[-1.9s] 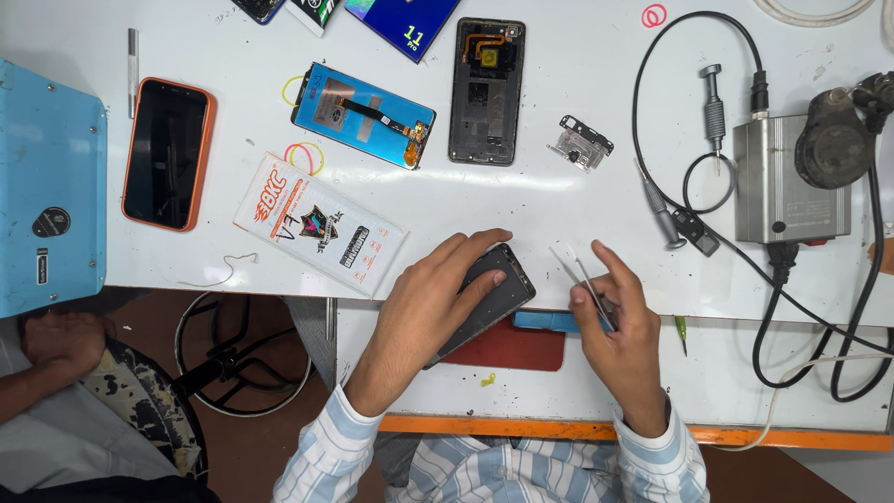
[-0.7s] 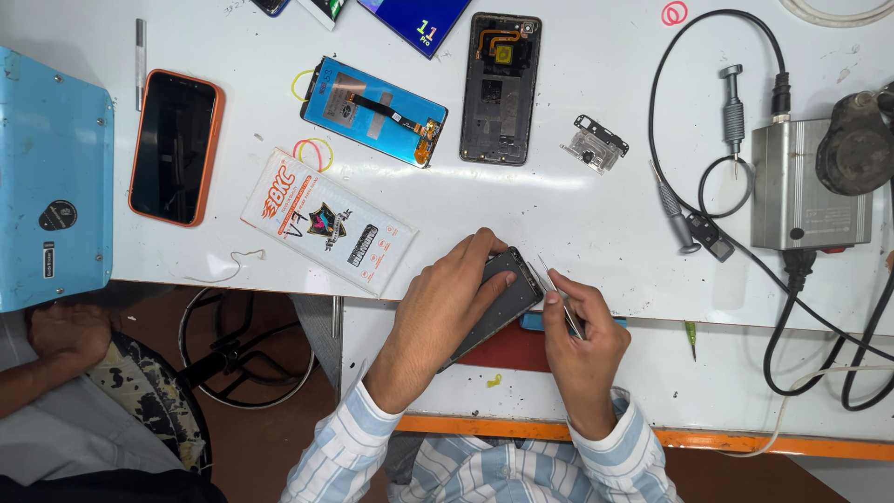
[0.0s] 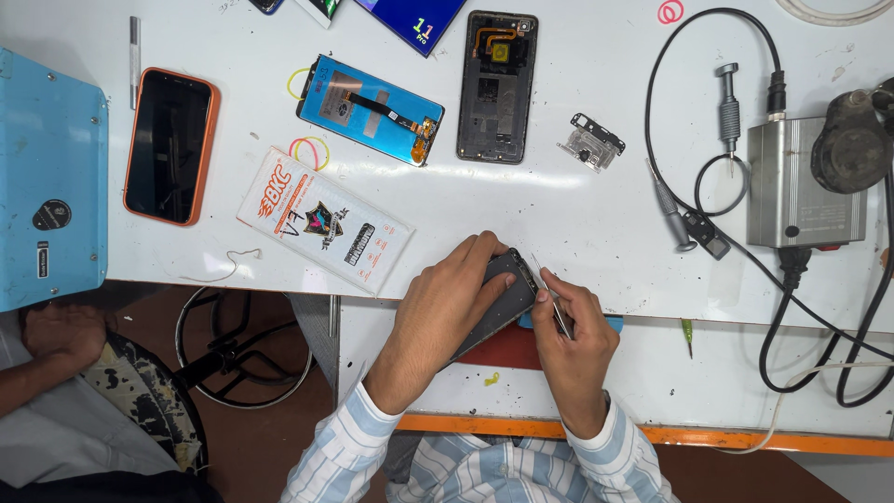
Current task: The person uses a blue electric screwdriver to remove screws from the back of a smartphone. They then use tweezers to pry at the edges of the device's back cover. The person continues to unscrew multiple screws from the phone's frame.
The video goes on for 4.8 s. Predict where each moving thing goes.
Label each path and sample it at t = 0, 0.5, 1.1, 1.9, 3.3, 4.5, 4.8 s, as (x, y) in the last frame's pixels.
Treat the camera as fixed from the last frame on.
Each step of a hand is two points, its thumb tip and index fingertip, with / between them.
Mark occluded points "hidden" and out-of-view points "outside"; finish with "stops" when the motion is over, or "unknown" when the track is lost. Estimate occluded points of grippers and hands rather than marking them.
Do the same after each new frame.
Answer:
dark gray smartphone frame: (483, 307) (485, 306) (487, 303) (543, 344) (470, 388) (525, 368) (528, 360)
metal tweezers: (552, 298) (558, 302) (581, 282) (586, 296) (620, 215) stops
blue electric screwdriver: (531, 321) (531, 321) (531, 321) (531, 321) (556, 363) (564, 438) (563, 433)
left hand: (508, 277)/(495, 254) (510, 275)/(498, 251) (511, 276)/(503, 249) (538, 357)/(538, 313) (459, 358)/(470, 342) (510, 352)/(535, 313) (511, 337)/(540, 304)
right hand: (542, 292)/(546, 275) (548, 294)/(552, 276) (568, 287)/(565, 263) (567, 331)/(582, 322) (556, 355)/(560, 326) (549, 411)/(560, 361) (544, 407)/(558, 359)

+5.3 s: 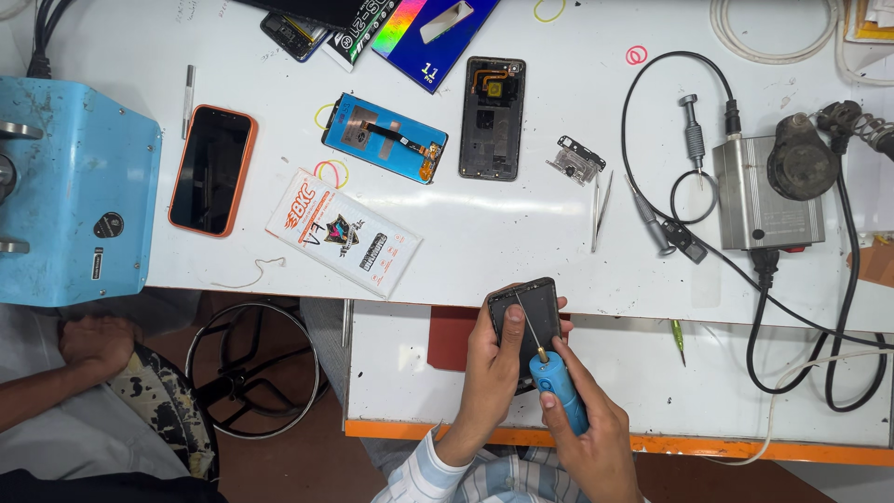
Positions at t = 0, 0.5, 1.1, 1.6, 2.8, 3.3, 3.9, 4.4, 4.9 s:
dark gray smartphone frame: (528, 331) (528, 330) (517, 318) (511, 319) (506, 332) stops
blue electric screwdriver: (559, 391) (557, 390) (562, 397) (570, 413) (584, 396) (565, 417) stops
left hand: (513, 307)/(537, 295) (519, 306)/(538, 298) (522, 317)/(527, 293) (524, 330)/(518, 297) (517, 342)/(513, 310) (516, 334)/(513, 299) stops
right hand: (545, 390)/(559, 345) (545, 389)/(562, 344) (549, 397)/(562, 352) (554, 413)/(564, 365) (570, 392)/(586, 348) (551, 420)/(561, 371) stops

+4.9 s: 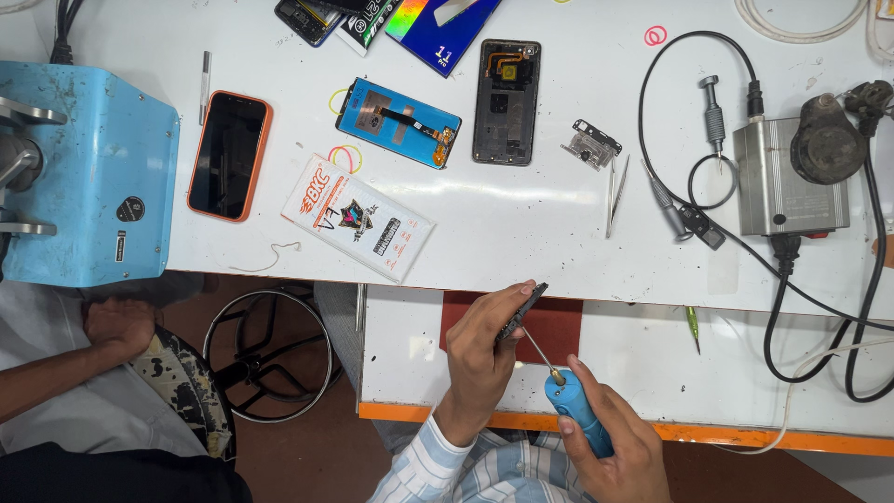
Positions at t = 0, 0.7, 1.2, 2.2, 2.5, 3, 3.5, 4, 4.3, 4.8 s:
dark gray smartphone frame: (521, 313) (520, 311) (526, 331) (516, 339) (513, 341) (510, 344) stops
blue electric screwdriver: (578, 411) (579, 401) (572, 391) (591, 374) (606, 372) (610, 371) (615, 369) (620, 367) (627, 379) (596, 377)
left hand: (532, 320)/(529, 289) (519, 323)/(526, 291) (521, 306)/(540, 294) (520, 305)/(535, 313) (523, 313)/(528, 318) (528, 319)/(529, 325) stops
right hand: (564, 412)/(575, 364) (562, 400)/(576, 353) (557, 389)/(573, 342) (577, 379)/(586, 327) (591, 381)/(596, 328) (597, 385)/(595, 333) (603, 385)/(600, 331) (608, 385)/(602, 332) (612, 389)/(610, 335) (582, 385)/(583, 334)

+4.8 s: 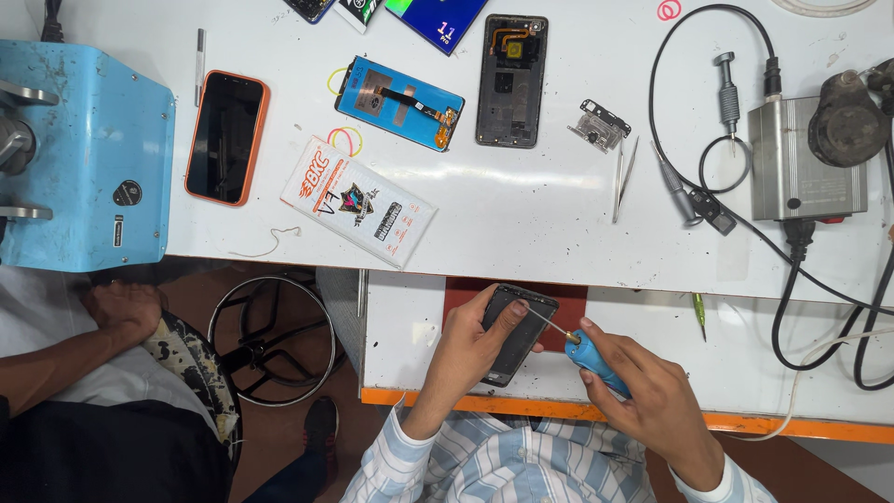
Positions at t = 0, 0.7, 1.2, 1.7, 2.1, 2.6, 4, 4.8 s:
dark gray smartphone frame: (514, 334) (515, 332) (525, 336) (533, 316) (534, 321) (535, 342) (518, 343) (506, 356)
blue electric screwdriver: (598, 363) (597, 361) (603, 334) (599, 320) (598, 316) (618, 322) (597, 370) (625, 357)
left hand: (524, 307)/(530, 309) (523, 302)/(530, 305) (536, 308)/(539, 317) (544, 318)/(537, 313) (547, 322)/(537, 313) (542, 308)/(548, 317) (525, 300)/(538, 287) (534, 314)/(537, 312)
right hand: (583, 371)/(585, 320) (581, 366)/(588, 315) (575, 336)/(593, 296) (557, 321)/(593, 276) (557, 313)/(594, 272) (584, 314)/(608, 278) (581, 373)/(586, 327) (612, 375)/(604, 315)

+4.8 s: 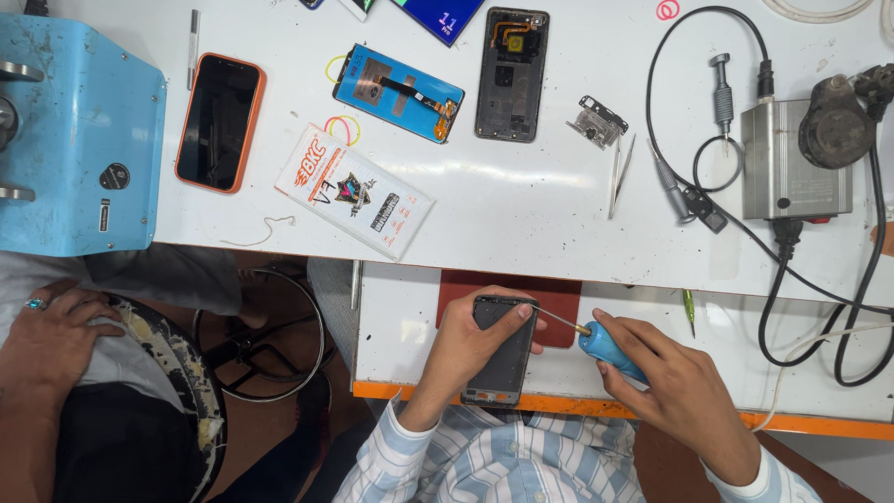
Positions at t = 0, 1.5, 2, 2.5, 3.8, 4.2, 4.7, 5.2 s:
dark gray smartphone frame: (499, 351) (487, 351) (497, 345) (496, 344) (514, 333) (515, 333) (513, 332) (508, 337)
blue electric screwdriver: (615, 352) (635, 347) (600, 361) (597, 353) (570, 375) (566, 375) (570, 369) (576, 367)
left hand: (527, 309)/(529, 308) (516, 308)/(521, 306) (521, 302)/(528, 296) (517, 299)/(525, 292) (533, 294)/(535, 272) (534, 294)/(533, 271) (528, 291)/(532, 272) (526, 294)/(519, 279)
right hand: (602, 371)/(595, 311) (618, 359)/(623, 308) (585, 368)/(591, 321) (583, 358)/(593, 314) (560, 373)/(568, 339) (557, 371)/(566, 337) (557, 368)/(568, 331) (562, 367)/(573, 329)

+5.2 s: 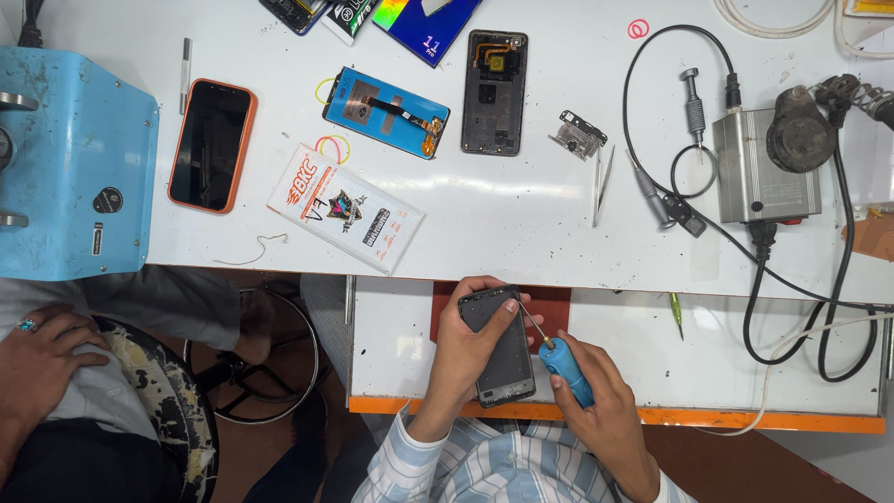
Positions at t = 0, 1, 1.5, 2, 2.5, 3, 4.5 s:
dark gray smartphone frame: (497, 345) (523, 348) (533, 361) (529, 335) (508, 344) (491, 379) (493, 380)
blue electric screwdriver: (566, 373) (555, 386) (568, 403) (571, 381) (586, 409) (623, 373) (612, 378)
left hand: (513, 302)/(507, 288) (510, 300)/(514, 300) (452, 249)/(458, 270) (475, 274)/(460, 232) (500, 295)/(529, 272) (515, 332)/(525, 323) (516, 331)/(531, 331)
right hand: (553, 374)/(561, 335) (560, 373)/(527, 351) (579, 382)/(536, 358) (595, 348)/(536, 329) (591, 388)/(549, 360) (604, 388)/(594, 333) (593, 393)/(586, 338)

